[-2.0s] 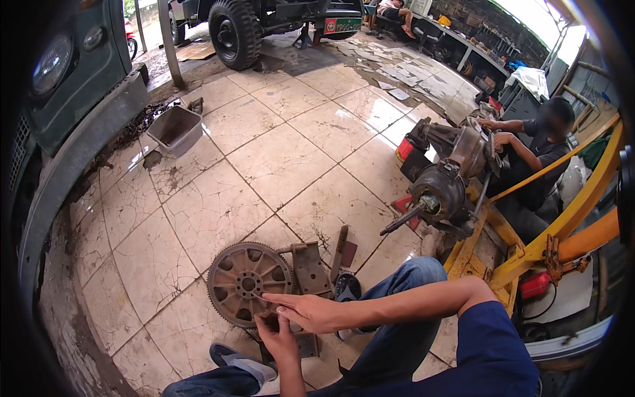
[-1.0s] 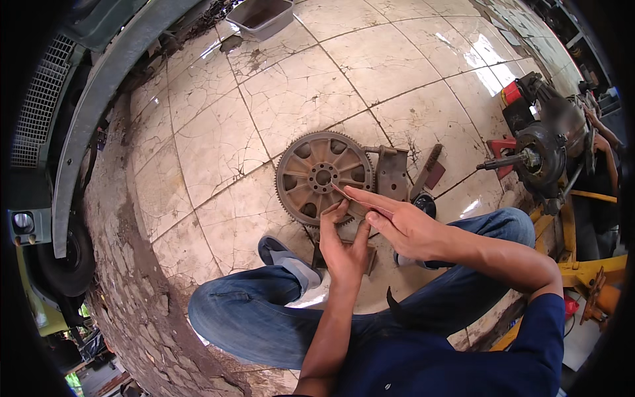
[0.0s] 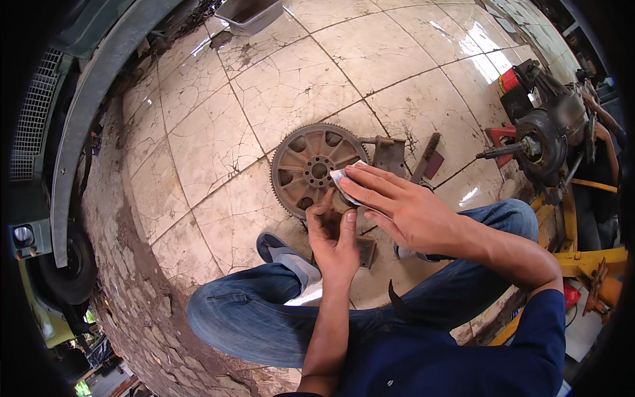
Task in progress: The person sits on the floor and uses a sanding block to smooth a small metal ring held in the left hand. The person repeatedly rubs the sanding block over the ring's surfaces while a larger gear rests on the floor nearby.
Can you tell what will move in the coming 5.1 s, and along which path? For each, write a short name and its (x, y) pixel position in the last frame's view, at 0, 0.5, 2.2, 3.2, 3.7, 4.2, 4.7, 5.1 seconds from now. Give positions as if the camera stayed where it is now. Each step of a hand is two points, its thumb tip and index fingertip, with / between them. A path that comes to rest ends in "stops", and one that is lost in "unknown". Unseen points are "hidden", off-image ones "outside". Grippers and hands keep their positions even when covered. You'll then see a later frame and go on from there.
small metal ring: (344, 201) (332, 206) hidden hidden (333, 209) hidden hidden hidden
folded red and white sandpaper: (351, 189) (358, 175) (341, 196) (340, 193) (335, 195) stops
left hand: (346, 211)/(327, 195) (325, 221)/(314, 191) (349, 212)/(354, 200) (346, 208)/(353, 197) (344, 208)/(347, 193) (340, 203)/(343, 192) (337, 200)/(338, 192) (341, 203)/(338, 196)
right hand: (366, 217)/(344, 183) (376, 211)/(349, 172) (353, 214)/(338, 190) stops

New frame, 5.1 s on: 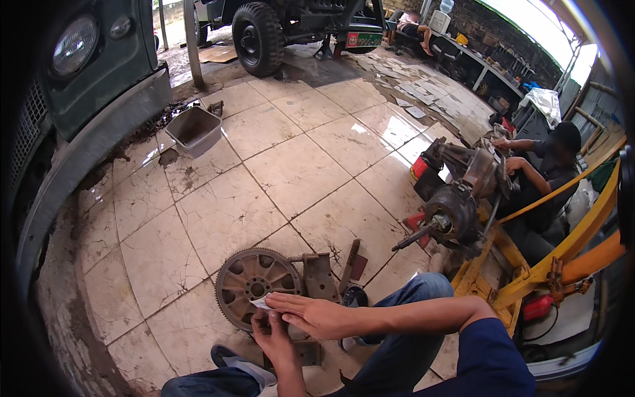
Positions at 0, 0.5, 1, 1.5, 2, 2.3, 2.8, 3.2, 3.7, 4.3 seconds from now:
small metal ring: hidden hidden (268, 306) (268, 307) (272, 308) (287, 307) (281, 310) (280, 309) (266, 304) (278, 304)
folded red and white sandpaper: (267, 304) (270, 300) (282, 284) (274, 296) (279, 306) (283, 295) (287, 299) stops
left hand: (276, 312)/(273, 307) (278, 311)/(273, 307) (264, 315)/(255, 298) (271, 317)/(249, 298) (278, 317)/(258, 304) (291, 315)/(269, 302) (273, 312)/(267, 301) (274, 312)/(273, 301) (262, 313)/(257, 300) (279, 314)/(264, 300)
right hand: (285, 319)/(268, 301) (287, 317)/(269, 299) (298, 298)/(281, 281) (293, 322)/(266, 295) (292, 324)/(268, 297) (296, 311)/(273, 294) (303, 312)/(275, 299) stops

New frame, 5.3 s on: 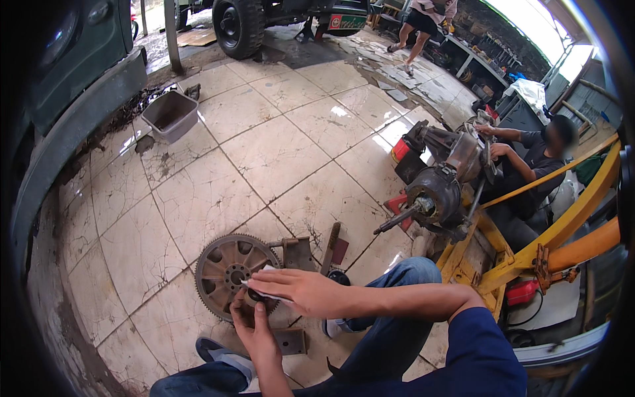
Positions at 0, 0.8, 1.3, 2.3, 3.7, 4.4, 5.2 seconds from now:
small metal ring: (256, 296) (255, 301) (259, 306) (263, 299) (257, 304) (268, 304) (259, 321)
folded red and white sandpaper: (265, 285) (264, 287) (265, 292) (275, 293) (280, 262) (273, 270) (257, 298)
left hand: (258, 303)/(244, 289) (255, 305)/(245, 293) (258, 304)/(249, 293) (260, 301)/(249, 292) (257, 318)/(242, 288) (280, 315)/(250, 295) (273, 309)/(254, 305)
right hand: (283, 300)/(249, 282) (278, 303)/(249, 287) (285, 306)/(249, 290) (289, 305)/(258, 287) (291, 273)/(265, 253) (289, 283)/(262, 264) (269, 315)/(249, 291)

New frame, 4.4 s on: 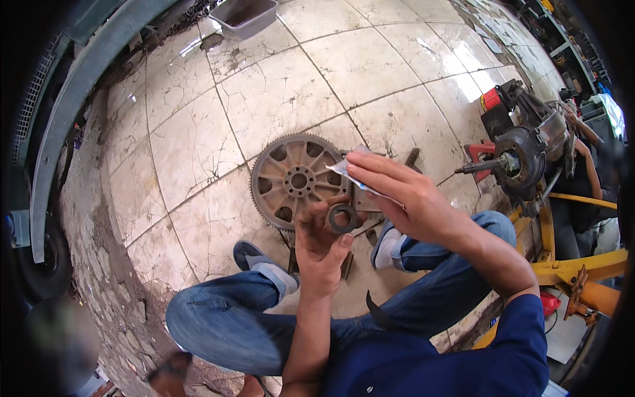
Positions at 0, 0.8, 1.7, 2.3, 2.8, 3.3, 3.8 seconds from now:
small metal ring: (341, 218) (319, 236) (322, 236) (322, 236) (310, 231) (323, 240) (321, 235)
folded red and white sandpaper: (359, 178) (328, 209) (325, 206) (328, 208) (330, 206) (328, 206) (337, 207)
left hand: (351, 235)/(322, 204) (339, 225)/(319, 216) (342, 223)/(322, 212) (335, 224)/(319, 213) (326, 217)/(310, 208) (342, 225)/(320, 216) (345, 223)/(322, 212)
right hand: (372, 198)/(350, 166) (338, 232)/(320, 199) (338, 218)/(320, 201) (335, 220)/(315, 203) (337, 221)/(319, 198) (341, 220)/(317, 199) (348, 219)/(325, 198)

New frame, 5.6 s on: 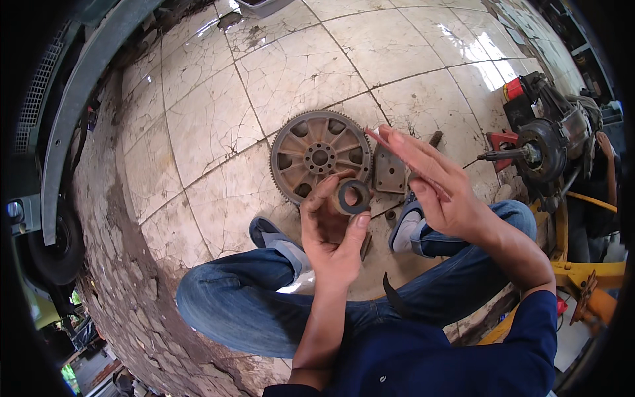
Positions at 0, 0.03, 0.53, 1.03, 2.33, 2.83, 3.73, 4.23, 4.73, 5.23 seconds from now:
small metal ring: (352, 197) (354, 197) (350, 189) (353, 190) (347, 182) (341, 179) (358, 184) (349, 175) (361, 187) hidden
folded red and white sandpaper: (394, 152) (391, 152) (367, 167) (362, 169) (365, 167) (362, 176) (380, 180) (376, 172) (365, 171) (361, 179)
left hand: (363, 212)/(328, 175) (364, 211)/(328, 178) (361, 204)/(326, 179) (347, 194)/(335, 175) (352, 192)/(334, 174) (341, 189)/(324, 171) (367, 199)/(338, 174) (369, 189)/(342, 171) (376, 194)/(353, 177) (354, 192)/(353, 169)
right hand: (408, 182)/(385, 140) (406, 187)/(382, 147) (382, 212)/(353, 178) (380, 205)/(353, 174) (373, 197)/(355, 165) (377, 199)/(352, 166) (381, 197)/(362, 158) (380, 189)/(360, 157) (376, 196)/(355, 162) (369, 208)/(348, 167)

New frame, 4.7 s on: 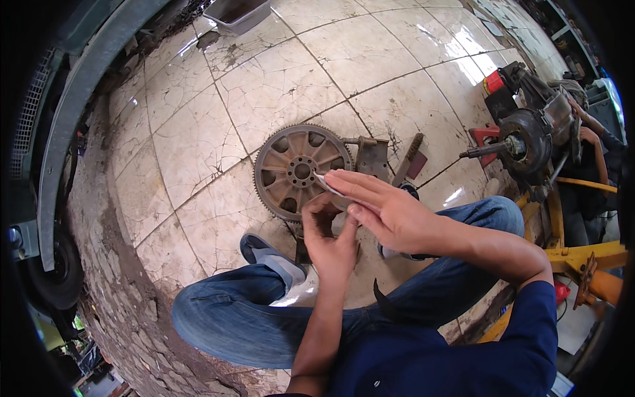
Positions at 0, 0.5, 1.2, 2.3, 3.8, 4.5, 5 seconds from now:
small metal ring: (339, 202) hidden hidden (343, 213) (336, 201) (324, 201) (328, 201)
folded red and white sandpaper: (339, 189) (335, 196) (343, 204) (363, 210) (354, 197) stops
left hand: (355, 208)/(331, 194) (332, 208)/(330, 185) (334, 211)/(334, 190) (352, 216)/(346, 189) (346, 211)/(321, 195) (339, 213)/(308, 190) (336, 209)/(315, 188)
right hand: (351, 212)/(329, 181) (346, 224)/(321, 186) (352, 233)/(330, 180) (364, 236)/(334, 197) (352, 218)/(332, 181) (363, 215)/(325, 185) (368, 213)/(331, 185)

